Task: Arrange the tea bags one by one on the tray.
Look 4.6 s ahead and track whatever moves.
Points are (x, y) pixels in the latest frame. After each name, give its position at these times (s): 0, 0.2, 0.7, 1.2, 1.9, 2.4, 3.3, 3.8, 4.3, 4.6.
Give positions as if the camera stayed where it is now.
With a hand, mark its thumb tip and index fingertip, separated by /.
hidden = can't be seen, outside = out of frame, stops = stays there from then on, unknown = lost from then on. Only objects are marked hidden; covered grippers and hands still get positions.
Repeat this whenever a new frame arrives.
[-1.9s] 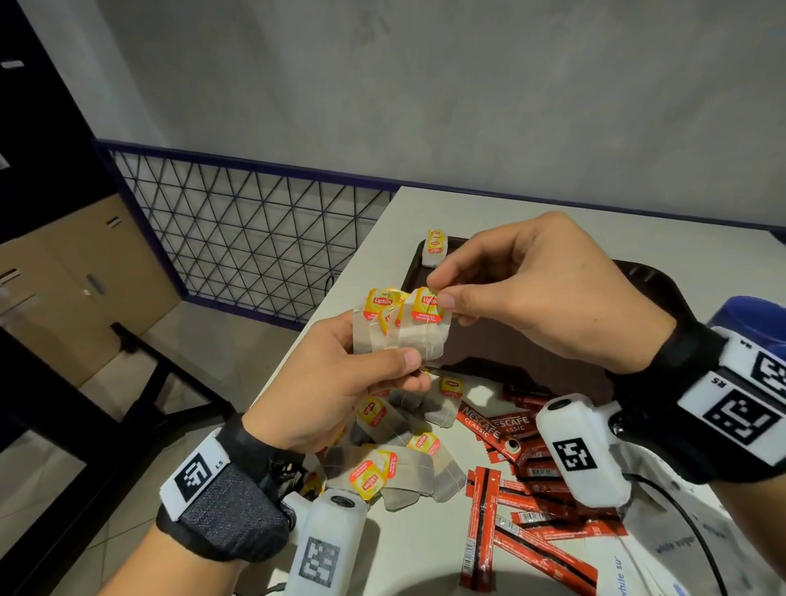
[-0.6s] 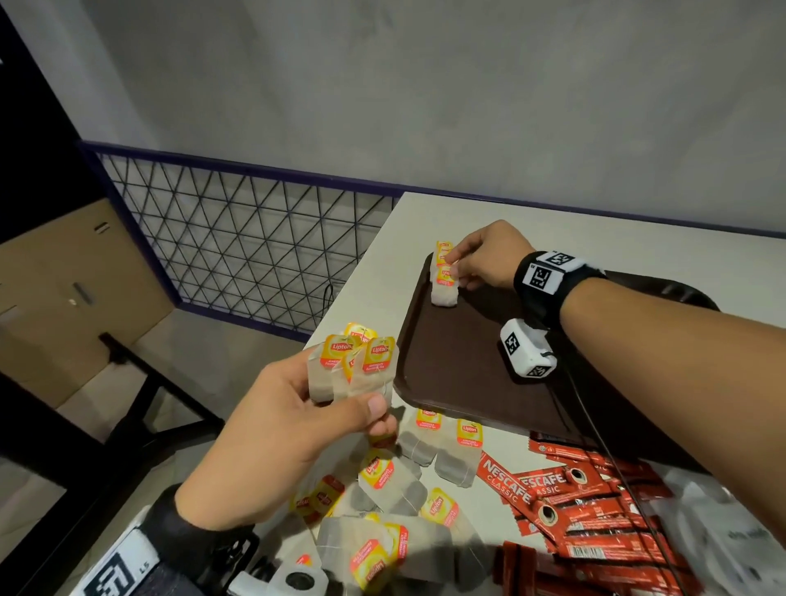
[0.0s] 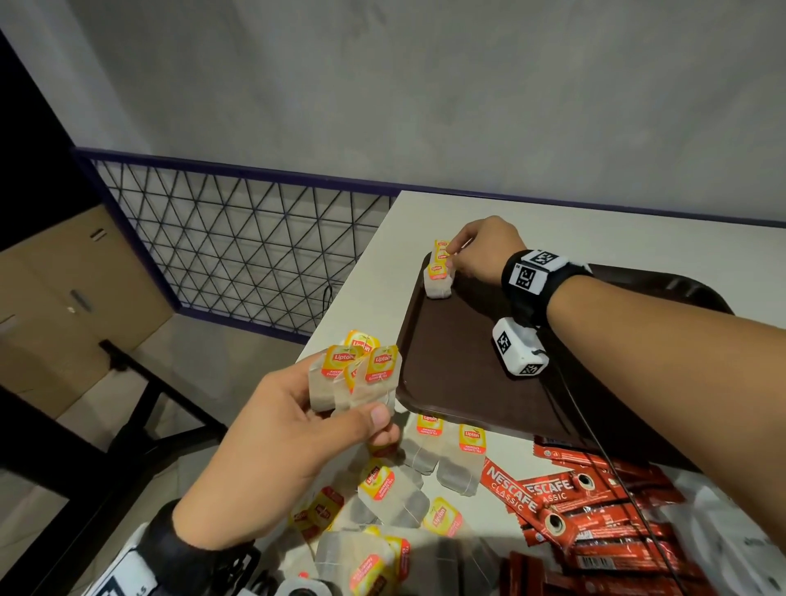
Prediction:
bunch of Lipton tea bags: (354, 374) (351, 374) (352, 375) (350, 376) (380, 373) (423, 369) (406, 320) (396, 344) (399, 339) (381, 314)
Lipton tea bag: hidden hidden hidden hidden (413, 388) (491, 404) (500, 333) (500, 398) (498, 388) (476, 344)
left hand: (382, 421)/(393, 396) (379, 422)/(388, 399) (392, 421)/(389, 397) (379, 425)/(388, 399) (379, 422)/(412, 393) (439, 418)/(465, 390) (455, 354)/(464, 345) (449, 394)/(460, 371) (450, 395)/(460, 360) (419, 364)/(432, 338)
right hand: (456, 264)/(449, 259) (445, 294)/(451, 285) (434, 301)/(444, 291) (461, 289)/(455, 276) (428, 323)/(423, 309) (498, 356)/(488, 331) (502, 316)/(494, 295) (513, 358)/(506, 334) (502, 345)/(497, 329) (486, 318)/(481, 303)

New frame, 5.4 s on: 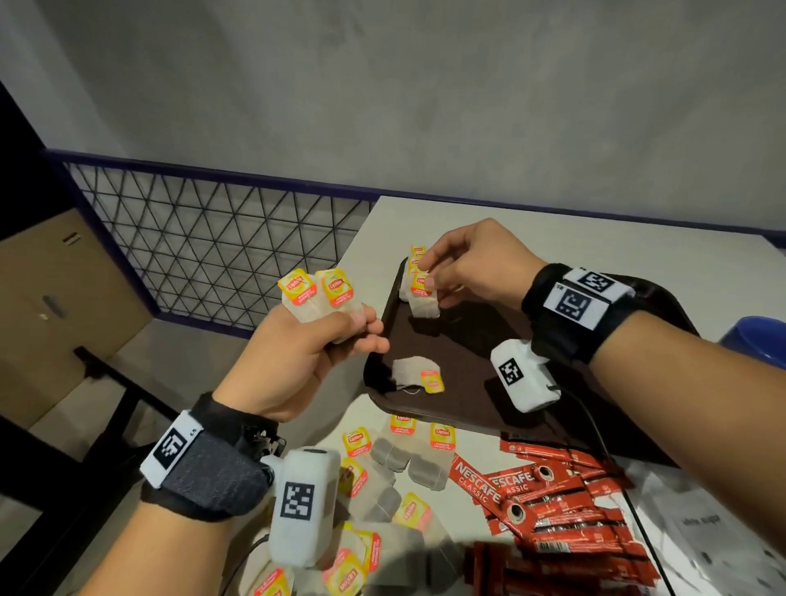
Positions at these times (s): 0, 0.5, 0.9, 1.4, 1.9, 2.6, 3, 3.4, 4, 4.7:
bunch of Lipton tea bags: (318, 296) (329, 314) (332, 314) (348, 324) (352, 326) (359, 331) (352, 325) (347, 329) (378, 350) (360, 334)
Lipton tea bag: (422, 294) (433, 272) (408, 293) stops
Lipton tea bag: (416, 374) (416, 374) (416, 374) (416, 374) (416, 374) (416, 374) (413, 374) (416, 388) (415, 370) (404, 341)
left hand: (356, 320)/(368, 319) (358, 333)/(365, 326) (368, 335)/(371, 328) (374, 349)/(384, 341) (377, 350)/(386, 340) (384, 357)/(392, 343) (371, 353)/(378, 340) (368, 353)/(375, 334) (409, 386)/(418, 364) (399, 356)/(408, 345)
right hand: (430, 287)/(427, 274) (441, 269)/(433, 259) (424, 287)/(418, 279) (421, 281)/(424, 273) (417, 280)/(421, 278) (422, 312)/(433, 318) (424, 387)/(419, 359) (429, 380)/(426, 374) (407, 345)/(399, 337) (427, 346)/(434, 324)

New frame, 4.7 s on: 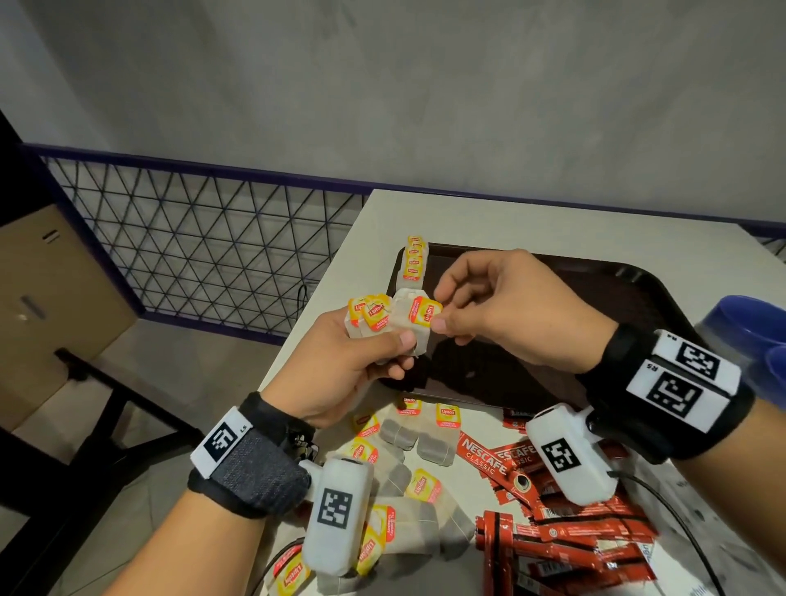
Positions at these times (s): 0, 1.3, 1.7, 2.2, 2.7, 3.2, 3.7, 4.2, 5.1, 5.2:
bunch of Lipton tea bags: (368, 316) (359, 311) (364, 313) (357, 313) (353, 313) (351, 304) (353, 309) (354, 309) (351, 309) (359, 308)
Lipton tea bag: (416, 318) (407, 322) (419, 311) (418, 315) (412, 322) (419, 293) (405, 296) stops
left hand: (408, 336)/(415, 326) (398, 308)/(407, 313) (403, 310)/(411, 317) (411, 325)/(409, 318) (403, 321)/(399, 324) (398, 313)/(387, 301) (378, 327)/(377, 314) (383, 326)/(379, 314) (364, 344)/(371, 315) (370, 342)/(379, 318)
right hand: (436, 325)/(441, 304) (429, 296)/(418, 292) (437, 284)/(429, 276) (430, 290)/(424, 283) (419, 301)/(411, 287) (425, 276)/(419, 266) (414, 288)/(409, 279) (416, 283)/(416, 276) (430, 277)/(426, 273) (425, 274)/(422, 271)

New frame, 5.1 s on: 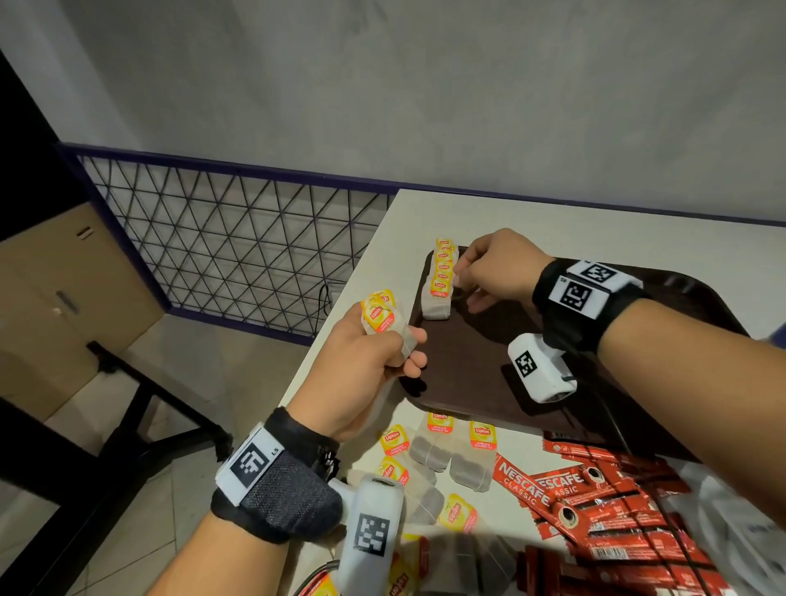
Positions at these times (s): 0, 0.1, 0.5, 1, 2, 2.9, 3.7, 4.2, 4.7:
bunch of Lipton tea bags: (383, 318) (391, 317) (438, 329) (431, 337) (409, 325) (383, 316) (382, 312) (387, 315) (439, 333)
Lipton tea bag: hidden hidden (463, 336) (464, 342) (473, 342) (470, 296) (434, 310) (433, 313) hidden
left hand: (396, 357)/(403, 325) (403, 355)/(411, 327) (426, 353)/(451, 352) (433, 350)/(463, 336) (450, 355)/(459, 340) (413, 343)/(412, 322) (393, 339)/(397, 309) (392, 341)/(405, 312) (435, 360)/(451, 330)
right hand: (462, 283)/(459, 280) (459, 280)/(455, 278) (473, 310)/(465, 291) (474, 318)/(464, 305) (486, 310)/(479, 306) (487, 280)/(480, 269) (443, 295)/(439, 291) (446, 281)/(440, 281) (466, 303)/(458, 284)

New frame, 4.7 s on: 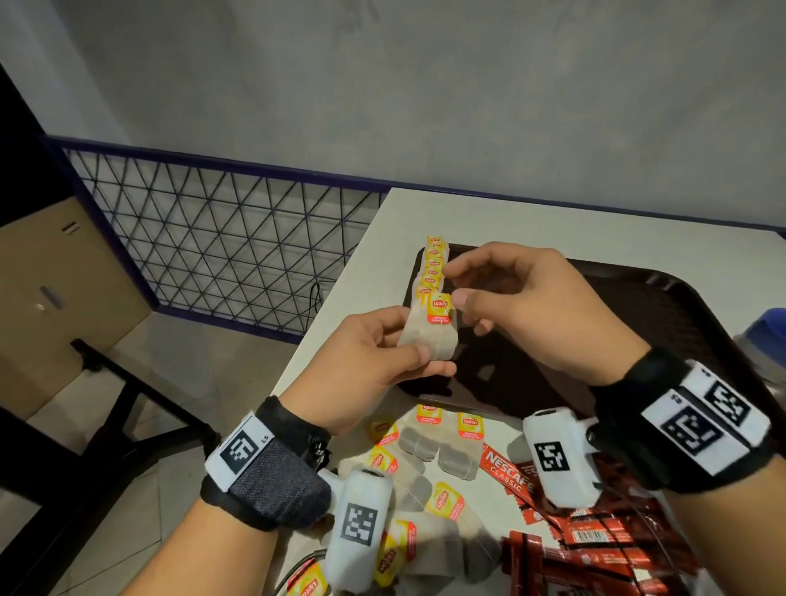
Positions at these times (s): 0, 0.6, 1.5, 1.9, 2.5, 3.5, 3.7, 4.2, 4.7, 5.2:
Lipton tea bag: (438, 324) (457, 330) (500, 303) (513, 299) (506, 302) (509, 301) (513, 299) (508, 309) (473, 325) (435, 326)
Lipton tea bag: hidden hidden (422, 307) (432, 327) (424, 320) (426, 320) (426, 320) (426, 320) hidden hidden
left hand: (423, 351)/(439, 323) (434, 356)/(445, 329) (417, 295)/(427, 296) (431, 325)/(421, 316) (420, 319)/(402, 300) (425, 349)/(405, 313) (422, 348)/(403, 310) (438, 322)/(423, 299) (456, 326)/(447, 321) (401, 354)/(399, 324)
right hand: (453, 295)/(445, 276) (466, 302)/(460, 293) (510, 281)/(506, 280) (523, 273)/(518, 273) (513, 279)/(510, 278) (516, 277)/(513, 276) (519, 275)/(517, 275) (515, 286)/(510, 283) (482, 313)/(477, 296) (446, 314)/(437, 305)

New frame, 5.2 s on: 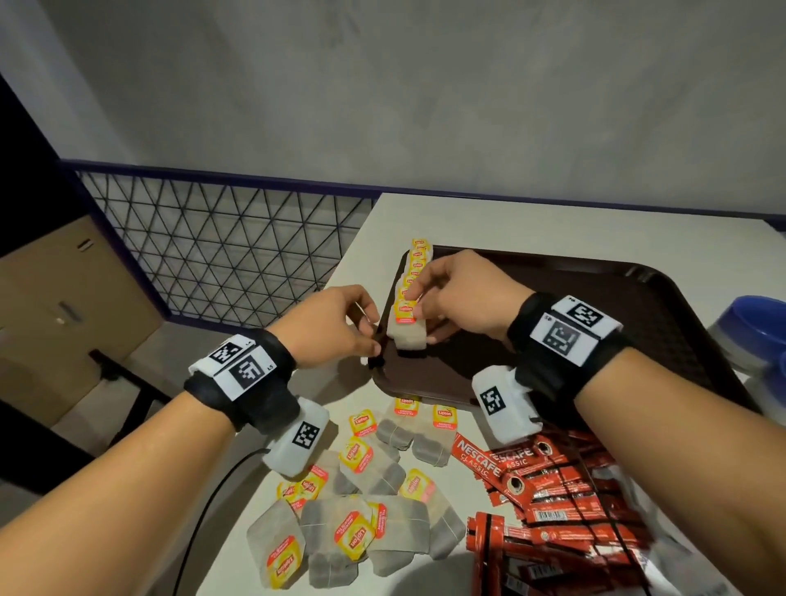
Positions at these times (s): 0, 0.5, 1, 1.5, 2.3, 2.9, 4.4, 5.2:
Lipton tea bag: (408, 324) (404, 327) (404, 328) (402, 328) (395, 344) (395, 344) hidden hidden
Lipton tea bag: (370, 466) (370, 466) (370, 466) (370, 466) (368, 456) (345, 403) (380, 366) (384, 373)
Lipton tea bag: (340, 528) (340, 528) (340, 528) (340, 528) (340, 528) (336, 533) (409, 393) (445, 453)
left hand: (379, 352)/(377, 324) (385, 361)/(396, 346) (383, 353)/(401, 338) (382, 350)/(398, 342) (373, 466)/(370, 430) (346, 394)/(349, 397) (377, 358)/(369, 350) (373, 364)/(381, 356)
right hand: (420, 313)/(411, 305) (420, 320)/(414, 310) (424, 317)/(420, 314) (419, 317)/(419, 314) (411, 469)/(409, 462) (348, 542)/(376, 519) (422, 388)/(395, 369) (425, 360)/(414, 350)

